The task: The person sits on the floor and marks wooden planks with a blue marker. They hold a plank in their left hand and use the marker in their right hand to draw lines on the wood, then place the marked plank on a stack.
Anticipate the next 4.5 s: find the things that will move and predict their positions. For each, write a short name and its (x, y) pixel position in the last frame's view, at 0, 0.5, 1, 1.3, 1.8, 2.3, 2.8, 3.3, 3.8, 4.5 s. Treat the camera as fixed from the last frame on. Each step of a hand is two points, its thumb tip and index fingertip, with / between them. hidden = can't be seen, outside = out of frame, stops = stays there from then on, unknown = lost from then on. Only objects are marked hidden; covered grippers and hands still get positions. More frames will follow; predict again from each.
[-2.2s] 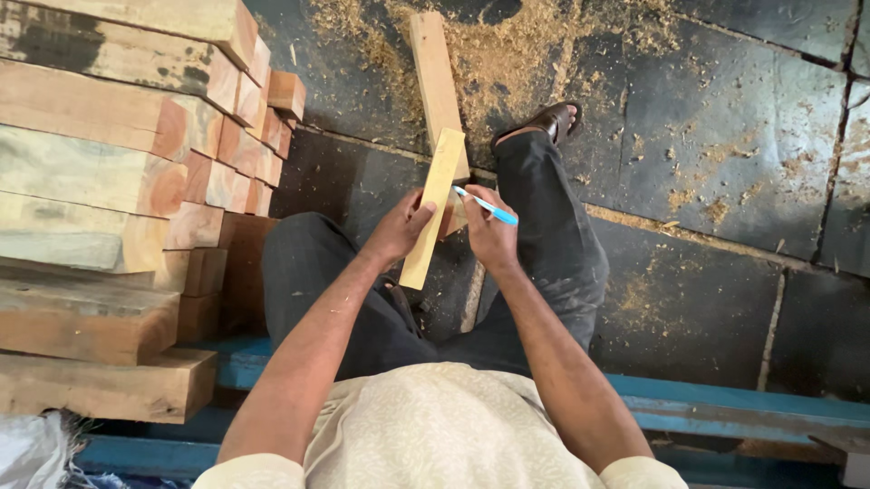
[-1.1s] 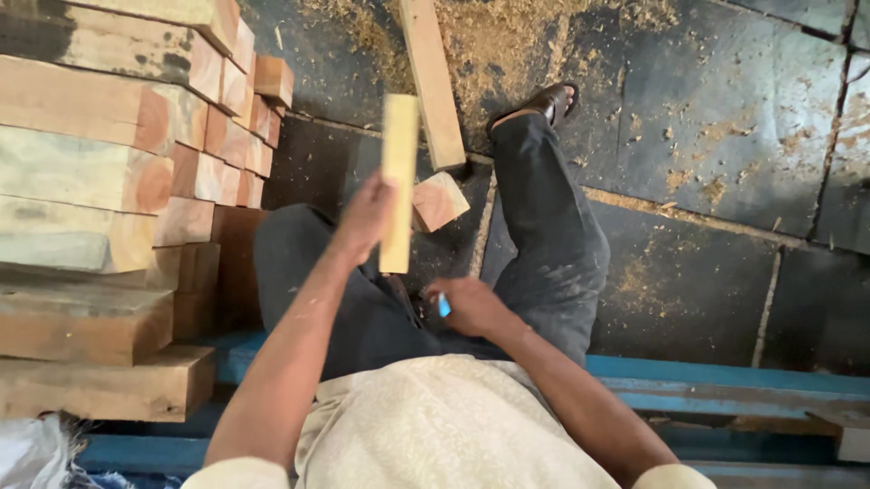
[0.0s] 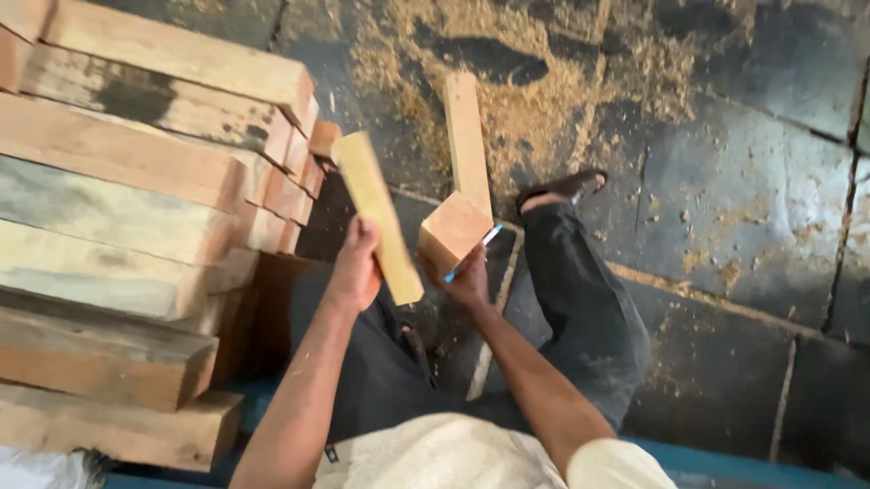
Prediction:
thin yellow wooden strip: (378, 217) (422, 256) (453, 272) (454, 273) (458, 271) (458, 269) (459, 269) (456, 265) (457, 271) (426, 268)
blue and white marker: (472, 254) (493, 276) (512, 278) (525, 261) (513, 265) (510, 265) (510, 263) (493, 339) (519, 221) (500, 253)
square wooden block with dark markings: (454, 235) (471, 269) (481, 276) (481, 276) (481, 276) (481, 276) (481, 276) (481, 276) (481, 276) (466, 267)
left hand: (370, 221)/(377, 212) (419, 257)/(422, 248) (453, 267)/(450, 252) (453, 267)/(452, 251) (459, 268)/(458, 253) (459, 267)/(458, 251) (460, 267)/(456, 252) (457, 264)/(450, 249) (454, 267)/(455, 253) (422, 266)/(424, 254)
right hand: (428, 264)/(462, 230) (450, 292)/(484, 259) (503, 275)/(502, 262) (513, 253)/(507, 243) (498, 258)/(498, 249) (495, 260)/(493, 251) (495, 258)/(493, 250) (476, 343)/(475, 334) (495, 223)/(492, 217) (463, 267)/(498, 242)

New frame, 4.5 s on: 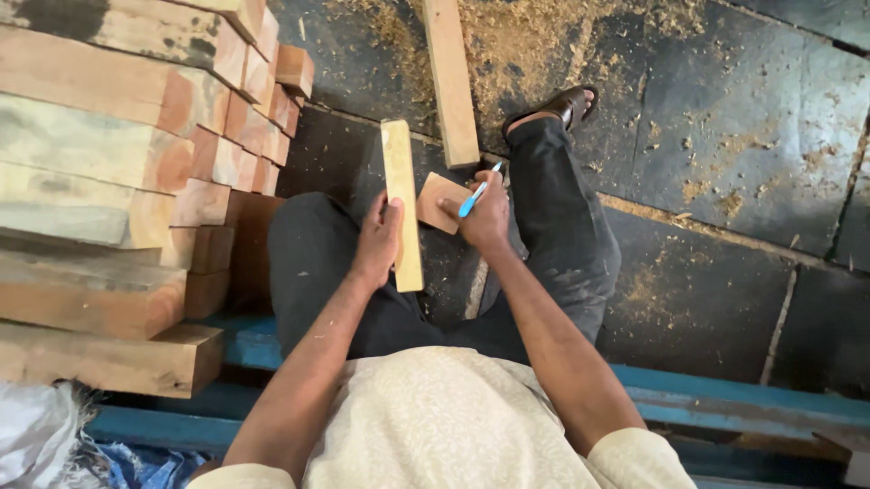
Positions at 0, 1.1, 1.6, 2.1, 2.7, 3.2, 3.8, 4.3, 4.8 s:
thin yellow wooden strip: (402, 206) (430, 204) (432, 205) (432, 202) (432, 201) (434, 203) (381, 184) (325, 191) (325, 200)
blue and white marker: (480, 190) (488, 187) (483, 191) (483, 187) (474, 272) (485, 184) (502, 267) (415, 150) (428, 181)
square wooden block with dark markings: (443, 204) (453, 204) (453, 204) (453, 204) (453, 204) (453, 204) (453, 204) (445, 196) (463, 240)
left hand: (398, 203)/(402, 193) (429, 199)/(428, 187) (430, 199)/(428, 187) (432, 198)/(431, 187) (433, 197)/(428, 185) (433, 199)/(431, 188) (373, 179)/(384, 174) (311, 186)/(326, 177) (313, 191)/(333, 189)
right hand: (441, 205)/(478, 179) (475, 180)/(469, 173) (466, 186)/(464, 178) (466, 183)/(464, 175) (451, 275)/(453, 271) (464, 188)/(461, 191) (481, 256)/(484, 247) (400, 205)/(410, 181) (447, 224)/(450, 231)

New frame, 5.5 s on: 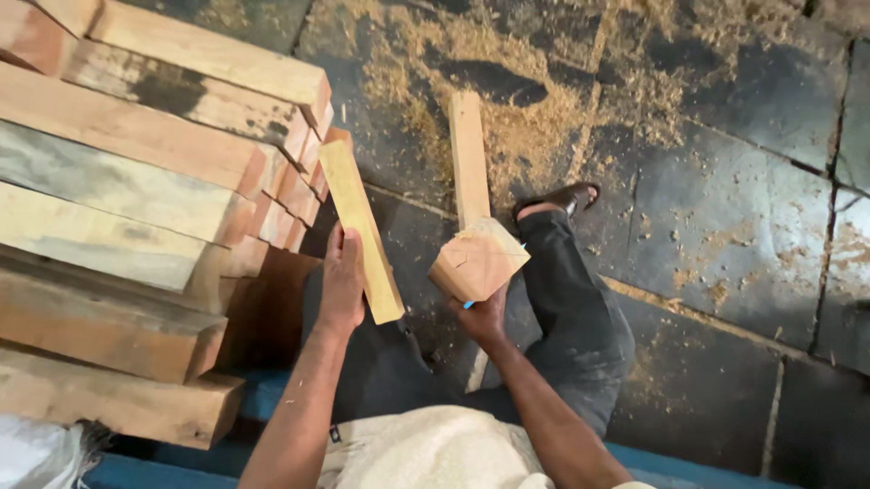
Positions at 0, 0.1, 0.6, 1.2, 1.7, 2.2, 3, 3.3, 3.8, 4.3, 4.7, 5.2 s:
thin yellow wooden strip: (362, 231) (357, 227) (360, 310) (306, 353) (308, 362) (281, 371) (411, 288) (436, 298) (432, 287) (440, 290) (458, 294) (463, 293)
blue and white marker: (472, 302) (488, 278) (513, 272) (278, 166) (279, 158) (342, 172) (490, 284) (511, 295) (502, 296) (478, 278) (548, 301) (521, 298)
square wooden block with dark markings: (478, 262) (475, 252) (492, 280) (481, 182) stops
square reddish wooden block: (125, 129) (125, 129) (125, 129) (125, 129) (169, 150) (233, 168) (462, 301) (472, 290) (476, 293) (470, 299) (483, 301) (483, 301)
left hand: (350, 226)/(363, 215) (345, 229)/(359, 219) (354, 303)/(364, 292) (289, 347)/(307, 325) (288, 368)/(305, 346) (260, 367)/(278, 342) (405, 284)/(412, 275) (433, 295)/(436, 285) (427, 285)/(434, 278) (437, 289)/(437, 276) (460, 289)/(460, 276) (465, 289)/(463, 276)
right hand: (452, 298)/(467, 258) (450, 295)/(486, 259) (480, 280)/(514, 270) (257, 211)/(268, 143) (258, 214)/(266, 139) (310, 229)/(320, 149) (454, 308)/(489, 267) (493, 293)/(501, 279) (462, 319)/(502, 282) (485, 304)/(463, 272) (537, 294)/(528, 284) (515, 289)/(507, 282)

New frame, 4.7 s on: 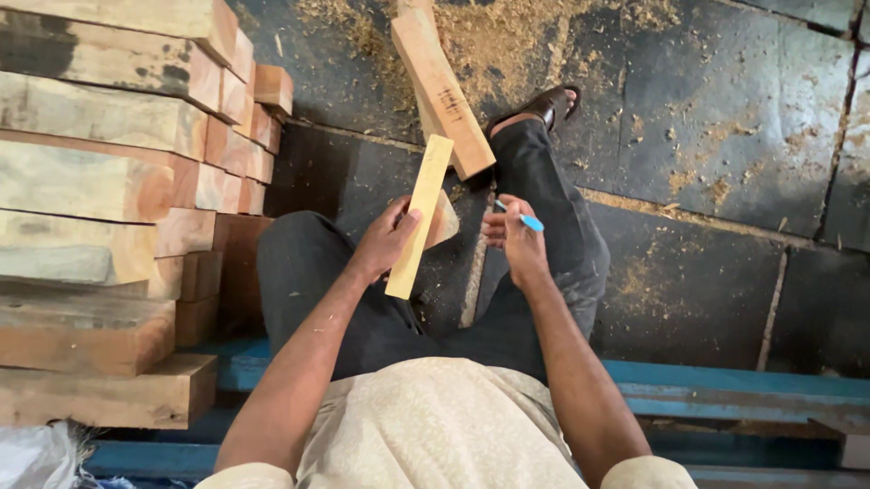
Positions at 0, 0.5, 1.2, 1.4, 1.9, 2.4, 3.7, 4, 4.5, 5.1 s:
thin yellow wooden strip: (419, 217) (424, 216) (425, 214) (426, 213) (426, 211) (426, 210) (385, 225) (369, 205) (402, 208) (400, 204)
blue and white marker: (521, 216) (488, 215) (481, 213) (480, 215) (479, 211) (466, 235) (452, 191) (441, 209) (445, 200) (454, 196)
square reddish wooden block: (438, 220) (438, 220) (438, 220) (438, 220) (438, 220) (438, 220) (413, 200) (412, 211) (425, 205) (421, 206)
left hand: (419, 211)/(421, 198) (423, 210)/(424, 197) (425, 209)/(423, 195) (425, 210)/(422, 196) (426, 208)/(423, 193) (427, 208)/(421, 192) (379, 223)/(384, 217) (363, 206)/(366, 194) (399, 205)/(396, 191) (397, 200)/(396, 188)
right hand: (506, 209)/(499, 201) (480, 205)/(472, 199) (468, 207)/(465, 198) (467, 207)/(465, 199) (466, 204)/(464, 198) (452, 230)/(451, 219) (428, 196)/(437, 176) (417, 223)/(429, 195) (422, 219)/(429, 189) (441, 188)/(436, 182)

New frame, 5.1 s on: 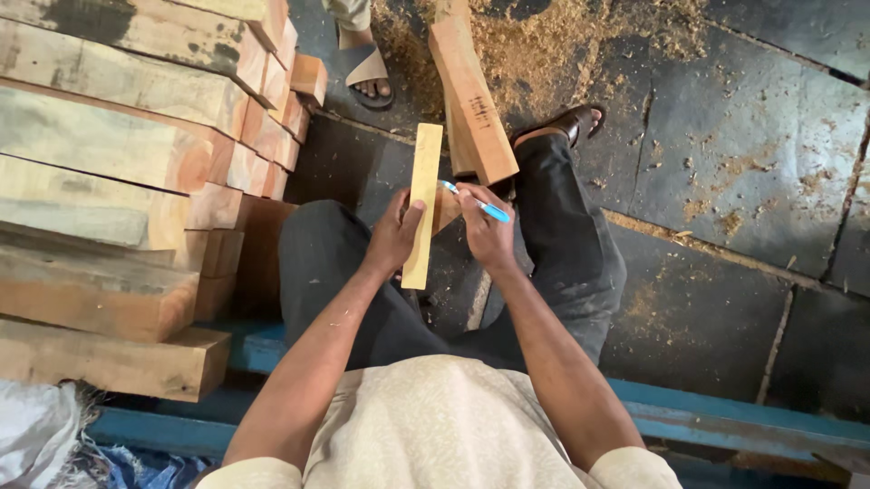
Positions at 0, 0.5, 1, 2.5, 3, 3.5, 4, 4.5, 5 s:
thin yellow wooden strip: (421, 206) (421, 206) (421, 205) (356, 200) (349, 198) (340, 171) (393, 201) (420, 203) (418, 205)
blue and white marker: (476, 202) (472, 202) (469, 201) hidden hidden (454, 202) (477, 194) (478, 197) (500, 187)
square reddish wooden block: (444, 208) (444, 208) (444, 208) (435, 219) (444, 247) (418, 185) (439, 208) stops
left hand: (420, 202)/(418, 190) (419, 201)/(417, 191) (419, 202)/(416, 189) (345, 194)/(357, 191) (339, 190)/(351, 186) (329, 170)/(342, 164) (386, 194)/(400, 196) (418, 200)/(416, 189) (417, 202)/(415, 191)
right hand: (464, 193)/(459, 187) (460, 197)/(458, 189) (458, 196)/(456, 188) (449, 189)/(448, 193) (426, 228)/(424, 233) (417, 236)/(449, 187) (419, 238)/(449, 201) (422, 235)/(458, 198) (487, 181)/(480, 171)

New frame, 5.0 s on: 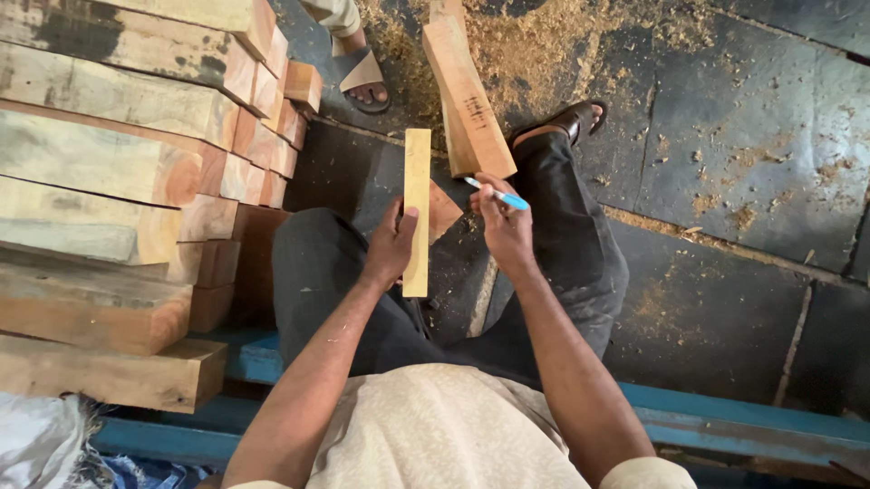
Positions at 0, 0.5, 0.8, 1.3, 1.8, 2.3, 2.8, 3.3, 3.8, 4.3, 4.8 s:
thin yellow wooden strip: (416, 213) (419, 212) (419, 211) (420, 210) (419, 206) (417, 209) (406, 207) (362, 206) (417, 199) (425, 201) (425, 199)
blue and white marker: (498, 193) (477, 197) (472, 199) (469, 199) (468, 231) (465, 168) (481, 241) (453, 185) (471, 204) (512, 194) (487, 193)
square reddish wooden block: (438, 212) (438, 212) (438, 212) (438, 212) (438, 212) (438, 212) (438, 212) (420, 195) (441, 204) stops
left hand: (414, 210)/(413, 198) (417, 208)/(418, 197) (417, 207)/(416, 195) (416, 206)/(414, 194) (417, 206)/(415, 193) (416, 209)/(415, 200) (398, 202)/(404, 188) (352, 202)/(365, 195) (413, 197)/(410, 181) (423, 196)/(424, 184) (425, 193)/(423, 181)
right hand: (484, 188)/(478, 177) (465, 194)/(461, 182) (459, 195)/(455, 185) (455, 196)/(454, 185) (451, 230)/(450, 220) (449, 176)/(447, 174) (462, 251)/(460, 233) (409, 221)/(449, 177) (438, 215)/(454, 196) (500, 185)/(493, 174) (475, 186)/(471, 176)

